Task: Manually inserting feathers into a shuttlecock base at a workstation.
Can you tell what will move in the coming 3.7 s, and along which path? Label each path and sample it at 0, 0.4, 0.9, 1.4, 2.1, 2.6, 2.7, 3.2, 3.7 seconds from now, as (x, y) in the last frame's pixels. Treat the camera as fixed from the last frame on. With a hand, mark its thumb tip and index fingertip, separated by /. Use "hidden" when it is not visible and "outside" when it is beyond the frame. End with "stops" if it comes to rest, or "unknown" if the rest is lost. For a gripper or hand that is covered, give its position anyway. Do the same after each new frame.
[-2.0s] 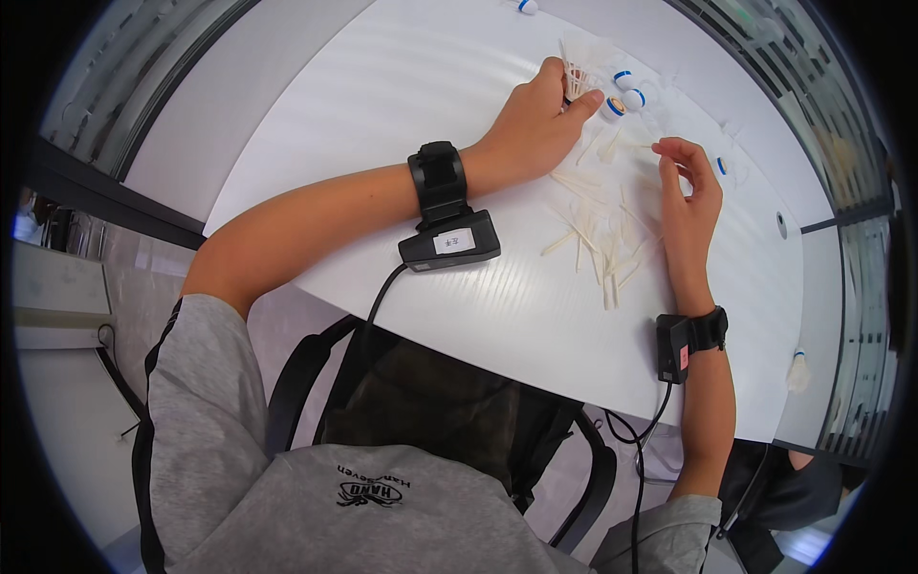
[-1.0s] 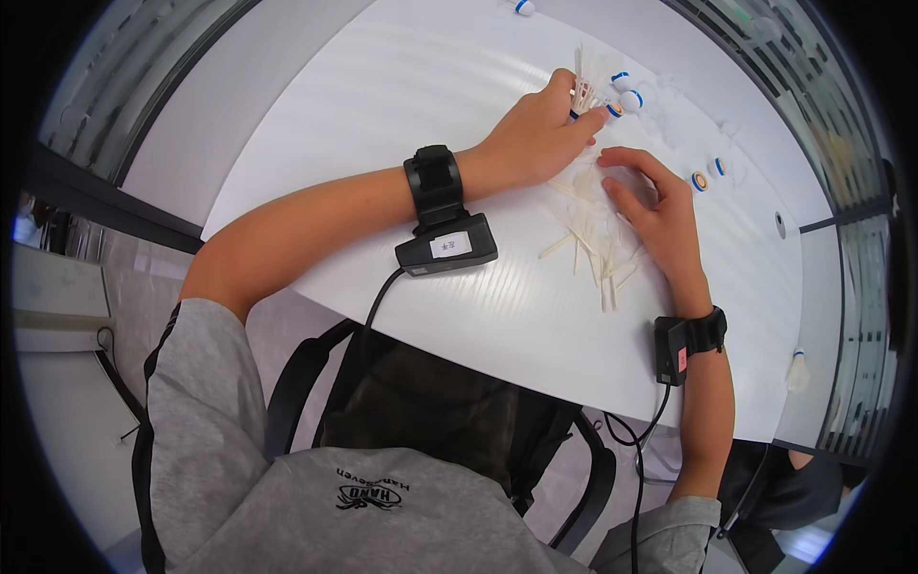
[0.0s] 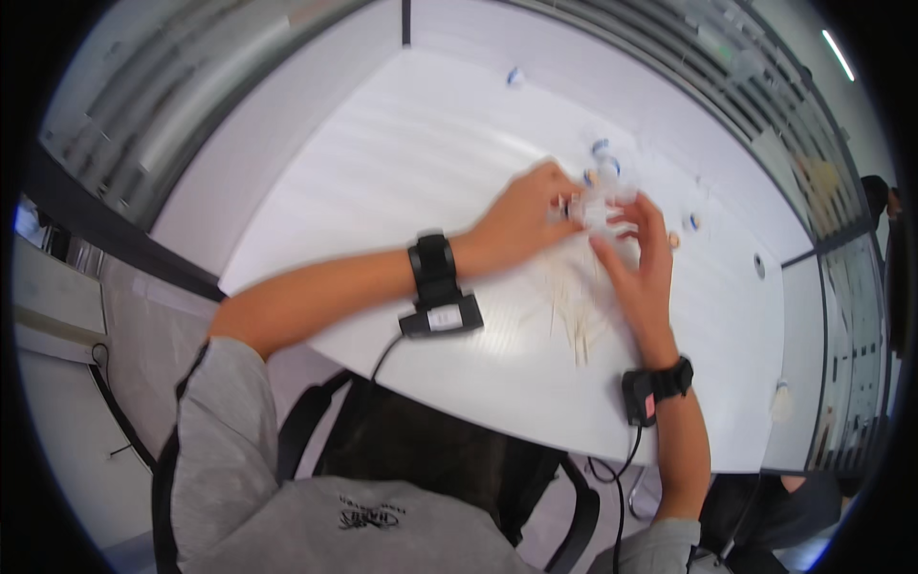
partly feathered white shuttlecock with blue band: (591, 210) (607, 243) (617, 244) (622, 232) (623, 231) (622, 231) (623, 231) (622, 235) (619, 238)
left hand: (581, 233)/(584, 204) (583, 255)/(603, 204) (602, 374)/(622, 374) (501, 444)/(510, 456) (483, 449)/(499, 457) (495, 444)/(512, 460) (495, 445)/(517, 459) (507, 429)/(537, 445) (525, 352)/(541, 366)
right hand: (591, 246)/(624, 195) (604, 250)/(615, 225) (617, 261)/(621, 248) (611, 266)/(615, 246) (609, 273)/(611, 250) (605, 277)/(607, 252) (608, 277)/(609, 251) (605, 277)/(605, 251) (600, 282)/(600, 256)

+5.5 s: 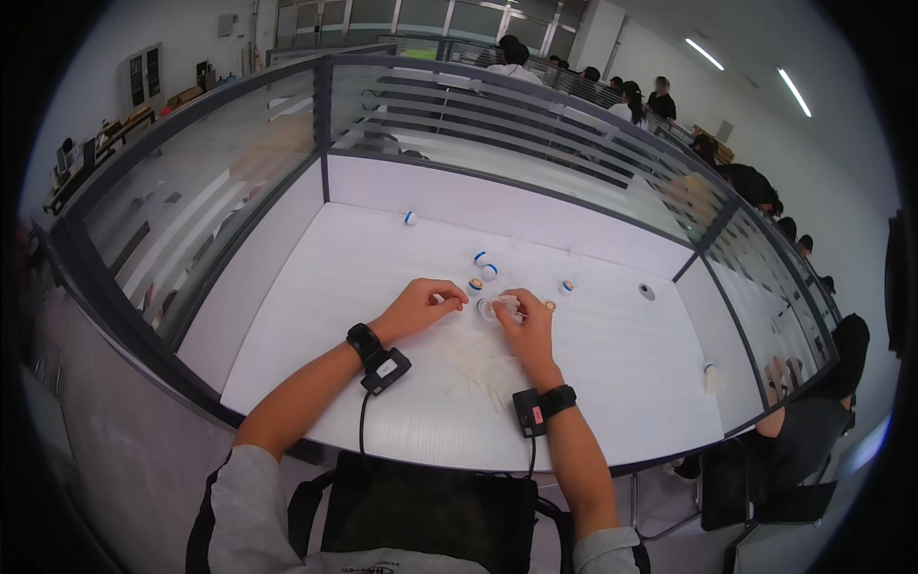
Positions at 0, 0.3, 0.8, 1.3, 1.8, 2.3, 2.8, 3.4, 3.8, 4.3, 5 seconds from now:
left hand: (456, 301)/(464, 301) (461, 309)/(468, 307) (523, 439)/(523, 441) outside outside outside outside outside outside outside (583, 535)/(598, 521)
right hand: (495, 305)/(502, 296) (495, 326)/(496, 300) (514, 326)/(508, 310) (509, 338)/(503, 322) (496, 336)/(492, 320) (503, 340)/(497, 326) (499, 339)/(493, 329) (497, 335)/(493, 324) (500, 335)/(495, 324) (504, 338)/(497, 327) (483, 356)/(479, 346)

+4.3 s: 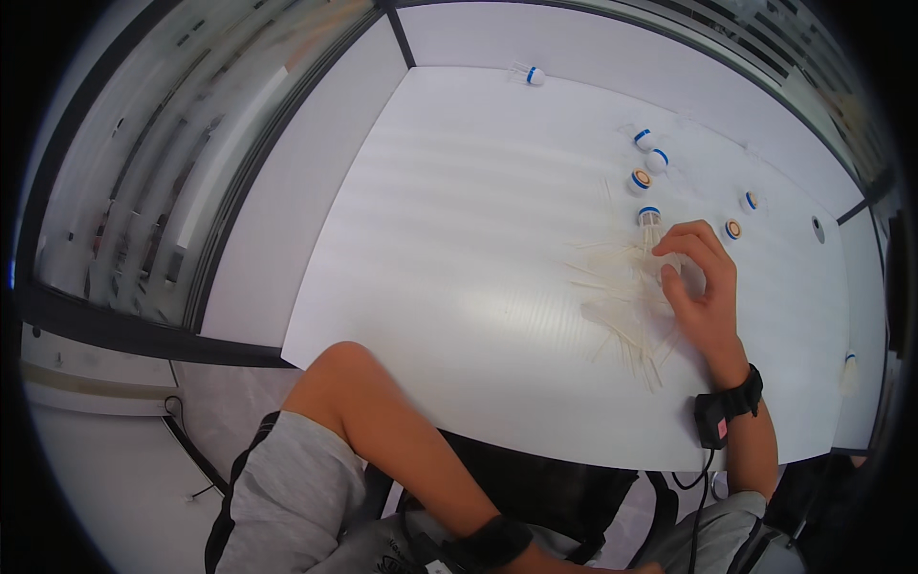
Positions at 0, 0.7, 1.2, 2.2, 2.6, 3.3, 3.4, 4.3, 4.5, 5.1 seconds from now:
left hand: outside outside/(688, 563) outside (586, 161)/(583, 168) (604, 203)/(621, 173) (620, 213)/(621, 190) (620, 213)/(618, 190) (632, 240)/(622, 202) stops
right hand: (671, 274)/(666, 256) (638, 295)/(635, 281) (648, 291)/(643, 277) (656, 248)/(654, 238) (672, 198)/(669, 191) (649, 209)/(664, 185) (644, 211)/(660, 187) (648, 205)/(644, 203) (640, 209)/(636, 206) (643, 213)/(636, 206)

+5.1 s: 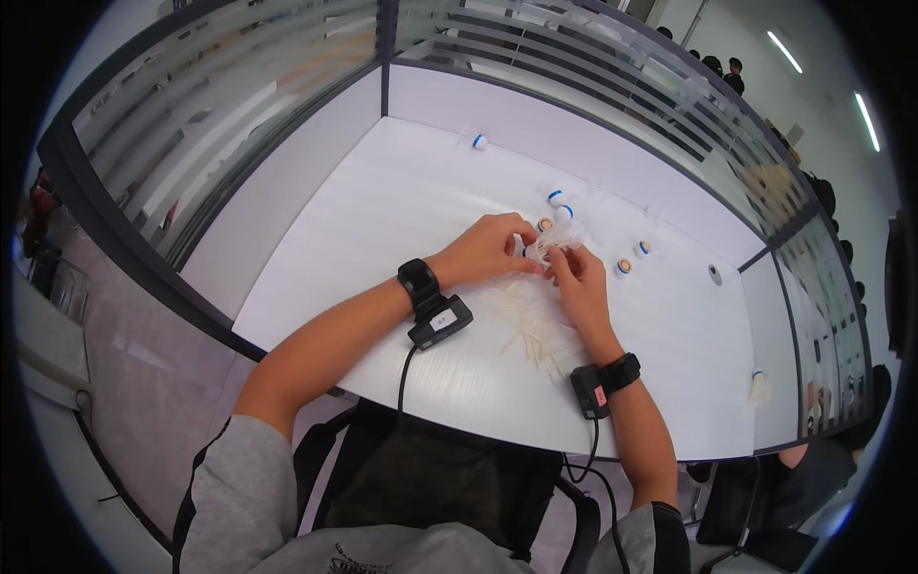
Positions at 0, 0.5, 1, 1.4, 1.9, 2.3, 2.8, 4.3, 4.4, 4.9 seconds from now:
left hand: (539, 272)/(533, 248) (540, 273)/(534, 247) (541, 274)/(535, 248) (539, 276)/(534, 253) (538, 276)/(534, 254) (538, 277)/(532, 254) (536, 273)/(532, 251) (346, 350)/(403, 228) (271, 422)/(305, 334) (233, 425)/(245, 380)

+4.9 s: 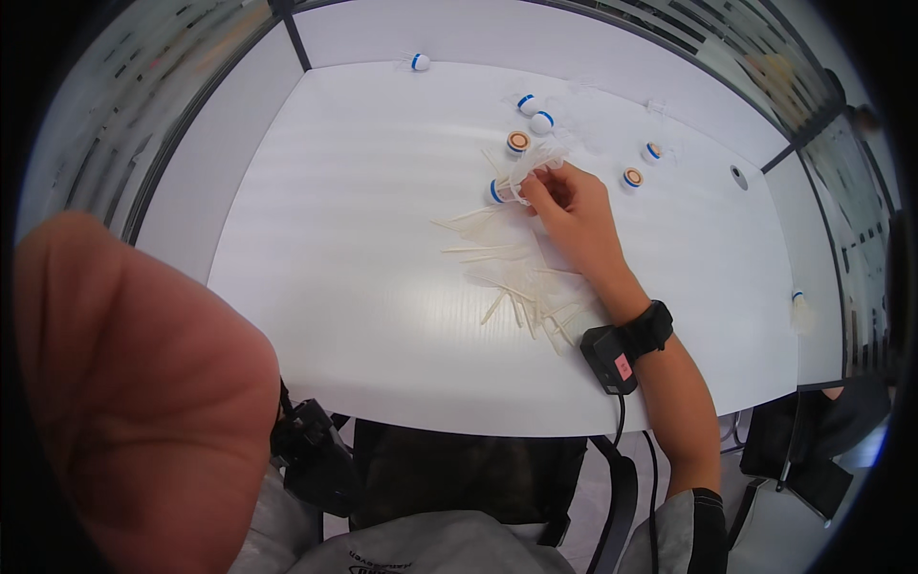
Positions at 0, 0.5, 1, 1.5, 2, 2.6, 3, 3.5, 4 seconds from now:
right hand: (526, 183)/(526, 186) (516, 180)/(515, 181) (510, 183)/(511, 185) (527, 181)/(529, 183) (535, 176)/(531, 176) stops

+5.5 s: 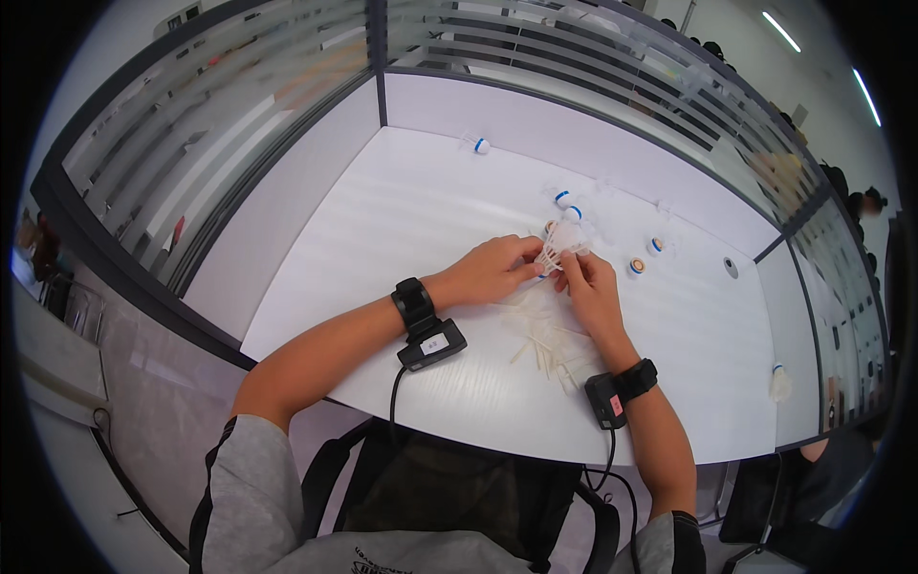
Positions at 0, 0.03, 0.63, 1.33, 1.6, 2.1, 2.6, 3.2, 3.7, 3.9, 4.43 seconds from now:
partly feathered white shuttlecock with blue band: (555, 248) (555, 248) (554, 249) (555, 249) (555, 250) (553, 248) (554, 247) (553, 244) (540, 227) stops
left hand: (541, 269)/(548, 254) (541, 268)/(549, 253) (541, 270)/(548, 256) (542, 270)/(549, 255) (542, 269)/(549, 254) (540, 269)/(546, 255) (540, 268)/(546, 253) (540, 263)/(544, 254) (533, 245)/(529, 239) stops
right hand: (562, 255)/(554, 264) (562, 256)/(554, 265) (562, 255)/(553, 264) (563, 254)/(554, 265) (563, 254)/(553, 264) (562, 253)/(553, 264) (562, 254)/(553, 263) (564, 249)/(553, 265) (550, 275)/(556, 257) (538, 283)/(548, 261) (545, 278)/(547, 266)

